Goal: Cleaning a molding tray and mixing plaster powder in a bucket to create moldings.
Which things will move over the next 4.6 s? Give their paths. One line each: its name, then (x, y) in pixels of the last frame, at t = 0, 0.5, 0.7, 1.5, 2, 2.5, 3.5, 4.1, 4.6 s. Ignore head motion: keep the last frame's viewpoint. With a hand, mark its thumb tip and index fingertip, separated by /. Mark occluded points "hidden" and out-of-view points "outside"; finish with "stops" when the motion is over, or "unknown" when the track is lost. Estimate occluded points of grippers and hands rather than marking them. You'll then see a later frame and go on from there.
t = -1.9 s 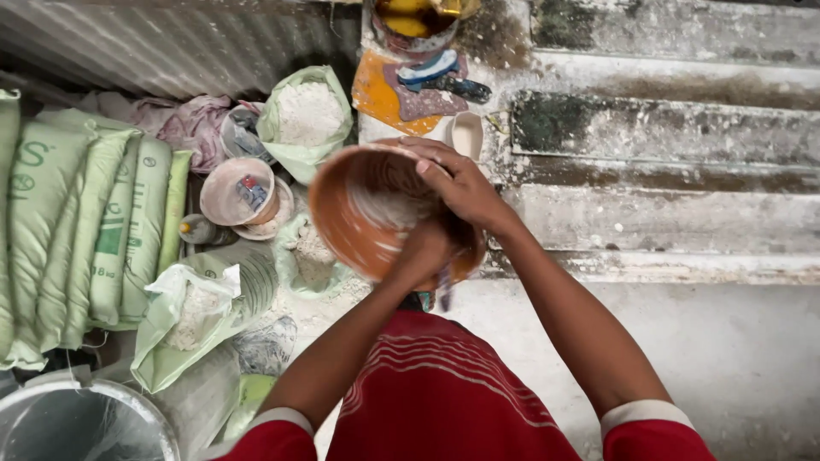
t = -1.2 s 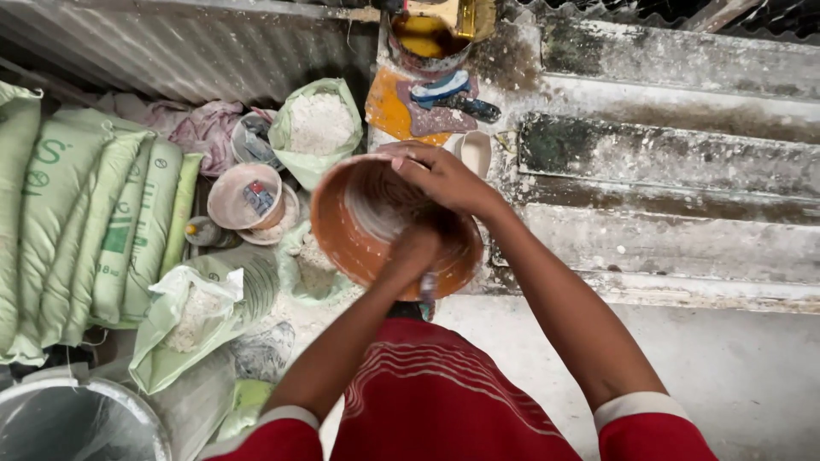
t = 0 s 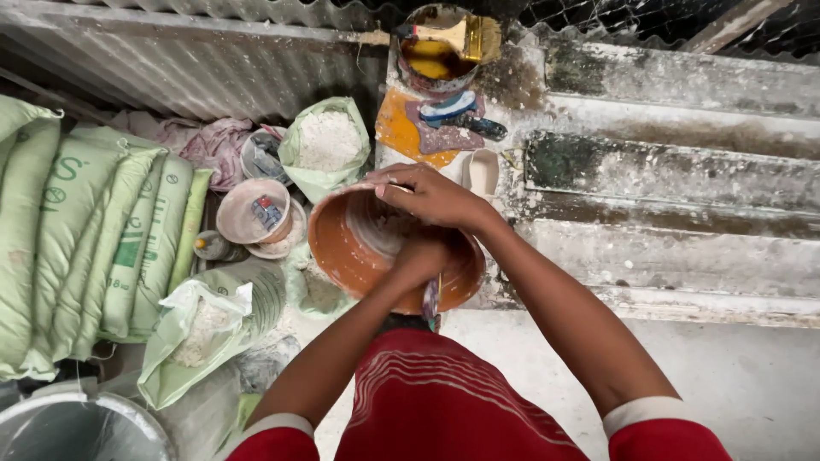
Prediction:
orange plastic bucket: (395, 247) (387, 240) (389, 236) (375, 241) (422, 238) (442, 282) (406, 224) (400, 226) (395, 226)
putty knife with purple and yellow handle: (432, 284) (378, 293) (380, 288) (390, 270) (397, 256) (412, 294) hidden (466, 294) (404, 283)
left hand: (423, 254)/(417, 248) (407, 241)/(405, 245) (403, 239)/(402, 244) (376, 243)/(373, 248) (416, 232)/(409, 234) (450, 265)/(448, 261) (451, 234)/(450, 233) (438, 263)/(438, 263) (449, 237)/(434, 239)
right hand: (379, 191)/(365, 183) (369, 180)/(365, 168) (372, 179)/(366, 169) (367, 184)/(366, 170) (498, 227)/(530, 191) (460, 214)/(465, 203) (404, 179)/(392, 159) (404, 162)/(398, 151) (390, 164)/(381, 155)

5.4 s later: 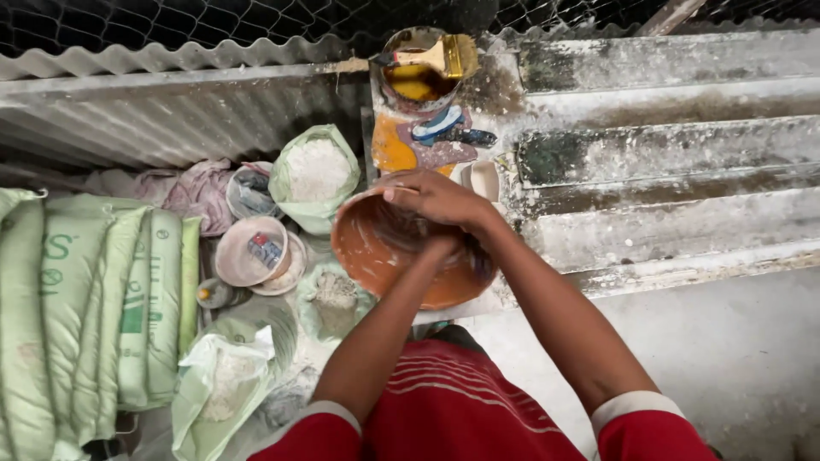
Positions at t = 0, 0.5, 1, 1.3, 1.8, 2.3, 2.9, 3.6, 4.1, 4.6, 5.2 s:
orange plastic bucket: (413, 246) (422, 240) (422, 238) (426, 244) (422, 241) (422, 234) (430, 237) (431, 232) (428, 235) (424, 229) (427, 228)
putty knife with purple and yellow handle: (477, 256) (439, 254) (409, 267) (421, 275) (442, 291) (438, 303) (431, 319) (397, 313) hidden hidden hidden
left hand: (460, 226)/(458, 220) (466, 234)/(464, 223) (470, 240)/(467, 230) (468, 237)/(463, 226) (458, 251)/(451, 250) (410, 245)/(406, 253) (449, 268)/(442, 272) (423, 262)/(421, 259) (406, 212)/(404, 212) (417, 221)/(415, 200) (411, 218)/(398, 214)
right hand: (388, 188)/(382, 184) (412, 181)/(400, 177) (402, 181)/(391, 176) (398, 188)/(384, 184) (395, 186)/(384, 178) (396, 178)/(385, 173) (412, 181)/(400, 171) (428, 169)/(416, 161) (411, 176)/(399, 169) (405, 171)/(396, 168) (407, 163)/(405, 163)

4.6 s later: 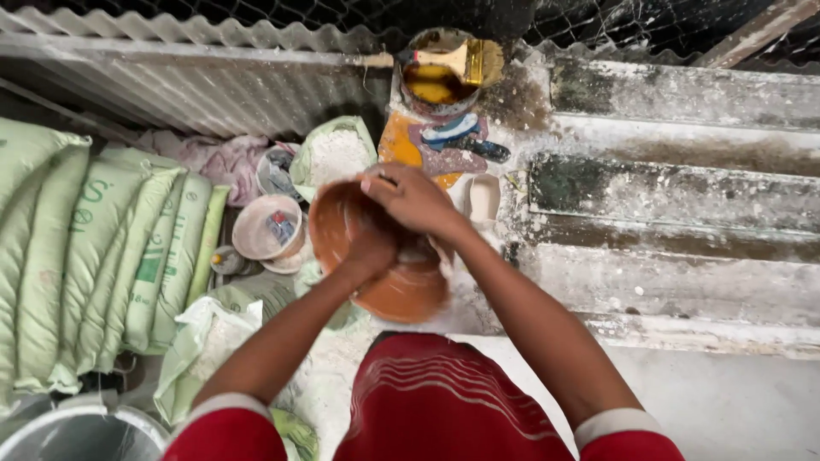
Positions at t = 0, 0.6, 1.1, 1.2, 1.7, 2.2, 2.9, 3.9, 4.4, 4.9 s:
orange plastic bucket: (382, 248) (386, 248) (375, 250) (374, 248) (376, 244) (384, 238) (394, 248) (388, 257) (386, 268) (378, 263)
left hand: (398, 236)/(399, 214) (394, 231)/(383, 225) (382, 218)/(378, 199) (359, 228)/(363, 220) (355, 232)/(351, 216) (361, 261)/(358, 258) (423, 240)/(423, 243) (400, 243)/(396, 244) (414, 235)/(409, 225) (409, 246)/(411, 230)
right hand: (365, 189)/(364, 183) (370, 180)/(374, 179) (340, 184)/(346, 180) (343, 182)/(349, 182) (340, 179)/(344, 177) (375, 170)/(370, 169) (371, 191)/(365, 186) (373, 202)/(367, 196) (365, 207)/(363, 197) (366, 216)/(363, 203)

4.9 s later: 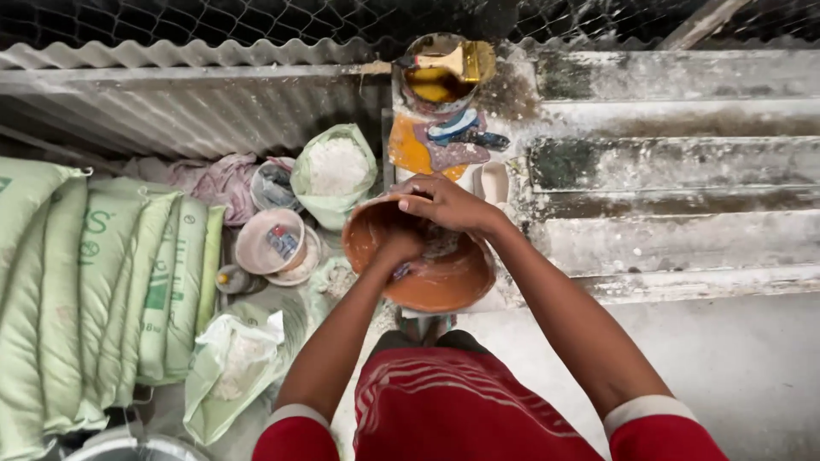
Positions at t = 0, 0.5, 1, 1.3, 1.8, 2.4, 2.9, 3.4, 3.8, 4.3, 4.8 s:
putty knife with purple and yellow handle: (404, 266) hidden hidden hidden hidden hidden hidden hidden hidden (400, 238) (412, 235)
left hand: (428, 240)/(428, 225) (457, 243)/(450, 227) (439, 234)/(438, 236) (452, 262)/(443, 255) (442, 254)/(439, 258) (441, 233)/(435, 233) (462, 237)/(454, 212) (419, 237)/(416, 242) (432, 254)/(428, 260) (403, 262)/(401, 268) (452, 243)/(456, 225)
right hand: (404, 208)/(396, 198) (398, 207)/(391, 200) (407, 206)/(398, 203) (425, 202)/(414, 198) (427, 207)/(419, 204) (428, 193)/(420, 184) (414, 204)/(408, 194) (418, 199)/(410, 188) (422, 193)/(415, 184) (421, 190)/(417, 185) (408, 198)/(405, 189)

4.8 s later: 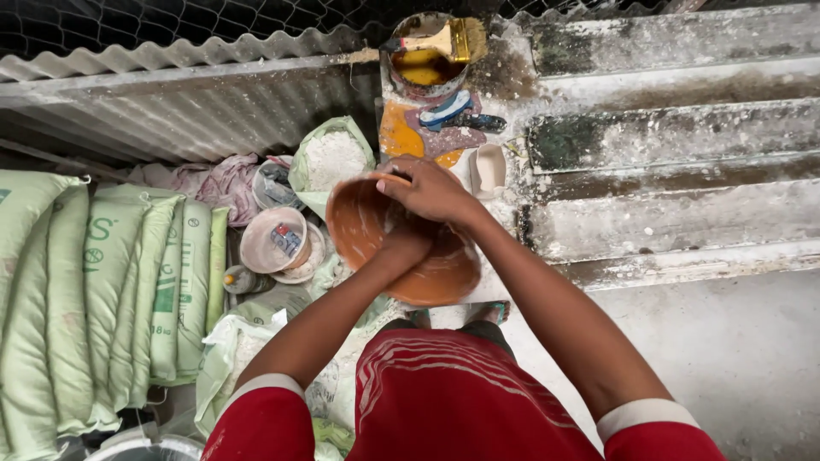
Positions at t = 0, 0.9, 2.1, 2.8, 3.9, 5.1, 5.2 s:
orange plastic bucket: (402, 238) (425, 228) (577, 190) (586, 199) (499, 215) (397, 228) (399, 230)
putty knife with purple and yellow handle: (397, 227) (421, 219) (393, 251) (384, 241) (370, 216) (356, 225) (353, 199)
left hand: (437, 232)/(440, 214) (407, 231)/(401, 239) (425, 265)/(396, 249) (395, 242)/(397, 234) (375, 225)/(365, 220) (342, 261)/(344, 256) (336, 232)/(333, 205)
right hand: (380, 188)/(379, 180) (454, 166)/(448, 166) (659, 152)/(626, 135) (668, 153)/(640, 136) (582, 177)/(569, 165) (397, 163)/(394, 157) (394, 167)/(391, 160)

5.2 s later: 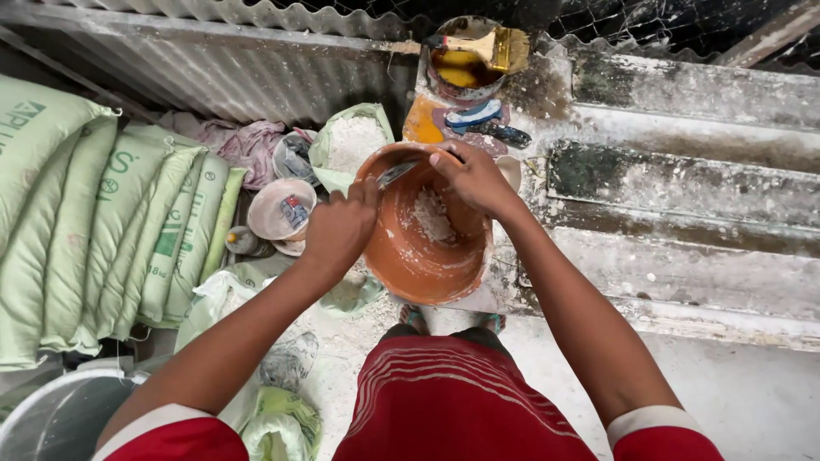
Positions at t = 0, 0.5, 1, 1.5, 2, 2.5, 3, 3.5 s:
orange plastic bucket: (423, 223) (418, 226) (430, 224) (491, 247) (476, 223) (335, 256) (319, 232) (372, 192)
putty knife with purple and yellow handle: (382, 182) (394, 181) (384, 248) (407, 181) (481, 137) stops
left hand: (360, 210)/(363, 183) (366, 205)/(373, 176) (369, 257)/(360, 261) (400, 196)/(401, 193) (390, 232)/(413, 224) (262, 308)/(306, 312) (364, 247)/(326, 217) (417, 234)/(372, 198)
right hand: (433, 158)/(430, 151) (415, 155)/(412, 151) (445, 158)/(441, 150) (564, 231)/(556, 214) (551, 218)/(529, 226) (405, 198)/(395, 231) (389, 226)/(385, 207) (456, 172)/(435, 198)

